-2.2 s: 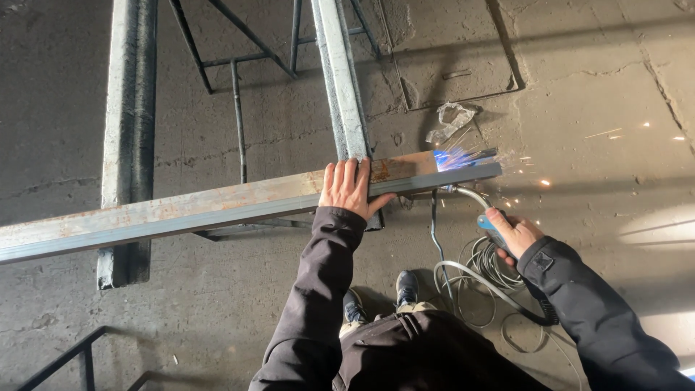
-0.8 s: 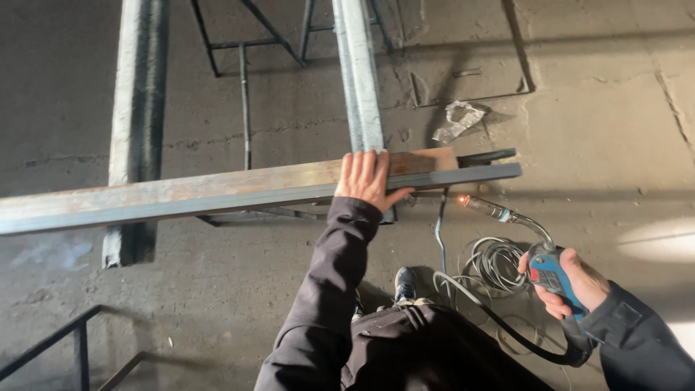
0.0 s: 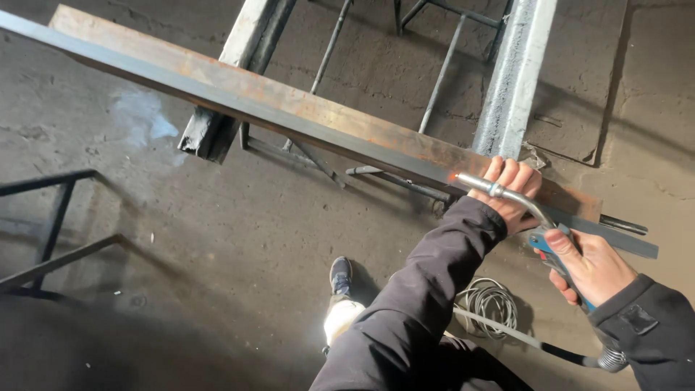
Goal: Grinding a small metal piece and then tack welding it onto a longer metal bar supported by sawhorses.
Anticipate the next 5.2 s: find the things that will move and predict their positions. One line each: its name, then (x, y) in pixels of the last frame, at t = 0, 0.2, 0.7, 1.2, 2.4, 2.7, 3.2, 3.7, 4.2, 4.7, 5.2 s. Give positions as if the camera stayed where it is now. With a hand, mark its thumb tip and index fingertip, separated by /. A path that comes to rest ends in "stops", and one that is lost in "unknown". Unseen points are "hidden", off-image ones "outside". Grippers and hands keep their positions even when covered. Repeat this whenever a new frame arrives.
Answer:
blue-handled MIG welding torch: (552, 241) (549, 240) (551, 242) (549, 240) (547, 242) (553, 243) (557, 243) (581, 249) (568, 247) (641, 310) (636, 343)
left hand: (541, 218)/(534, 171) (537, 217)/(533, 172) (541, 220)/(533, 173) (542, 221)/(531, 174) (543, 221)/(530, 177) (544, 214)/(529, 174) (545, 211)/(535, 176) (541, 228)/(531, 179) (540, 225)/(522, 178) (537, 226)/(528, 173) (418, 197)/(407, 139)
right hand: (549, 228)/(552, 258) (545, 225)/(546, 256) (545, 227)/(548, 255) (544, 225)/(546, 255) (533, 230)/(551, 257) (540, 234)/(549, 246) (552, 239)/(562, 261) (586, 241)/(578, 263) (567, 240)/(563, 262) (659, 305)/(611, 304) (662, 352)/(610, 334)

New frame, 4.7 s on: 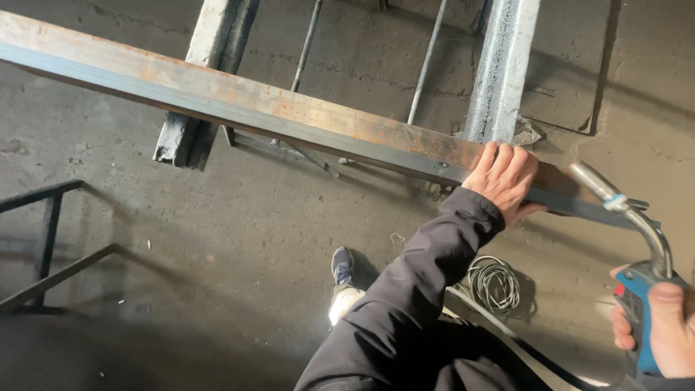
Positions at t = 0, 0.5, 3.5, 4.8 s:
blue-handled MIG welding torch: (652, 288) (646, 318) hidden (393, 254)
left hand: (542, 210)/(530, 155) (416, 190)/(400, 130) (442, 175)/(425, 113) (418, 175)/(410, 121)
right hand: (672, 283)/(620, 283) (673, 327)/(619, 311) unknown

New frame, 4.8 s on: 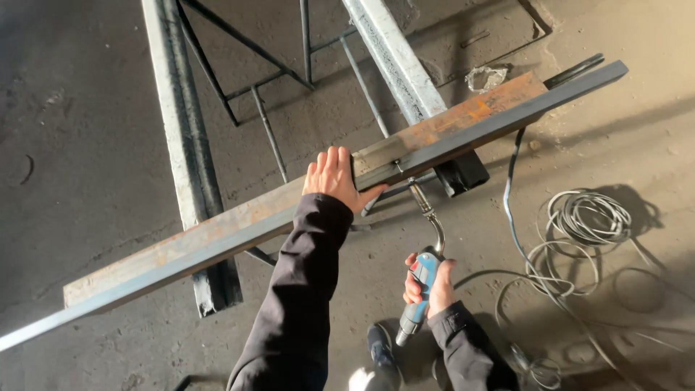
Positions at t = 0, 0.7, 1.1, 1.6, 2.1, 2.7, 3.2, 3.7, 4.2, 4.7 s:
blue-handled MIG welding torch: (427, 264) (398, 252) (399, 250) (401, 249) (402, 252) (383, 263) (368, 260) (381, 257) (384, 256) (389, 256)
right hand: (459, 257)/(411, 264) (432, 255)/(384, 250) (431, 253)/(383, 248) (433, 252)/(386, 247) (434, 256)/(387, 251) (398, 266)/(371, 256) (366, 259)/(365, 250) (406, 267)/(369, 250) (412, 264)/(373, 250) (419, 262)/(378, 251)

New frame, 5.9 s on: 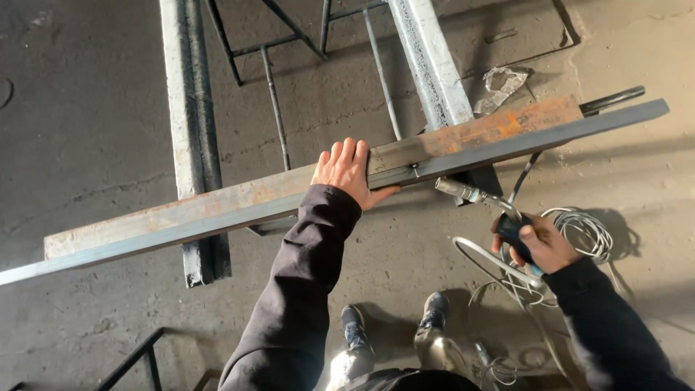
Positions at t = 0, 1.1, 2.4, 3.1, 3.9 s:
blue-handled MIG welding torch: (513, 226) (578, 141) (508, 203) (626, 188) (586, 200)
left hand: (395, 189)/(361, 151) (388, 171)/(351, 137) (390, 165)/(351, 130) stops
right hand: (525, 226)/(496, 229) (555, 145)/(567, 126) (498, 212)/(490, 207) (617, 204)/(589, 180) (598, 197)/(574, 187)

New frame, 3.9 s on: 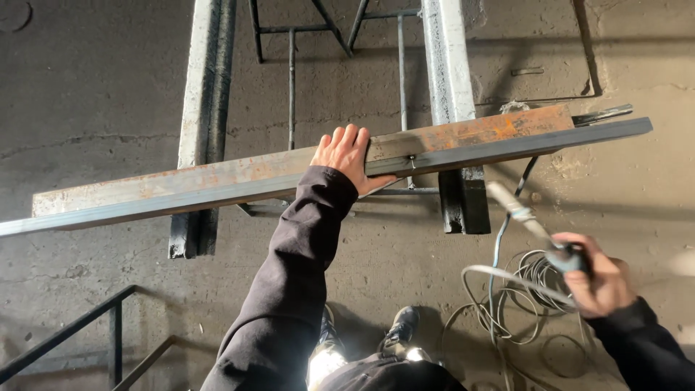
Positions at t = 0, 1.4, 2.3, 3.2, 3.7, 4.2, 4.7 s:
blue-handled MIG welding torch: (566, 257) (495, 221) (498, 215) (504, 218) (497, 219) stops
left hand: (391, 180)/(361, 138) (392, 176)/(362, 131) (393, 174)/(362, 128) (395, 175)/(364, 129) (395, 175)/(364, 130) (395, 175)/(367, 130) (368, 153)/(371, 124)
right hand: (577, 257)/(558, 242) (481, 240)/(499, 204) (488, 232)/(502, 196) (493, 233)/(506, 200) (485, 235)/(504, 201) (484, 232)/(502, 203) (482, 231)/(495, 202)

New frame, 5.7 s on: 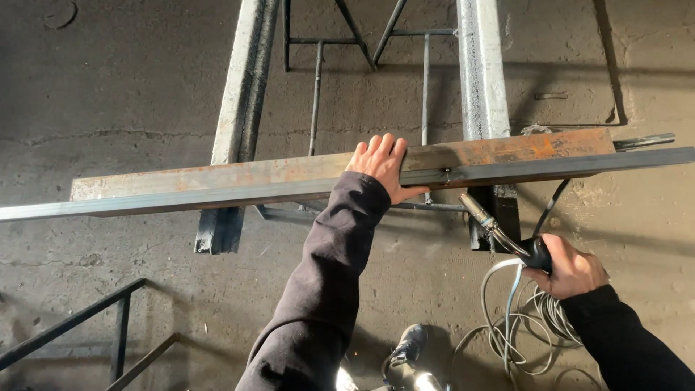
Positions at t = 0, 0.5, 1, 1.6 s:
blue-handled MIG welding torch: (534, 253) (539, 284) (522, 320) (499, 316)
right hand: (522, 271)/(542, 240) (532, 292)/(542, 268) (554, 319)/(509, 313) (521, 327)/(492, 303)

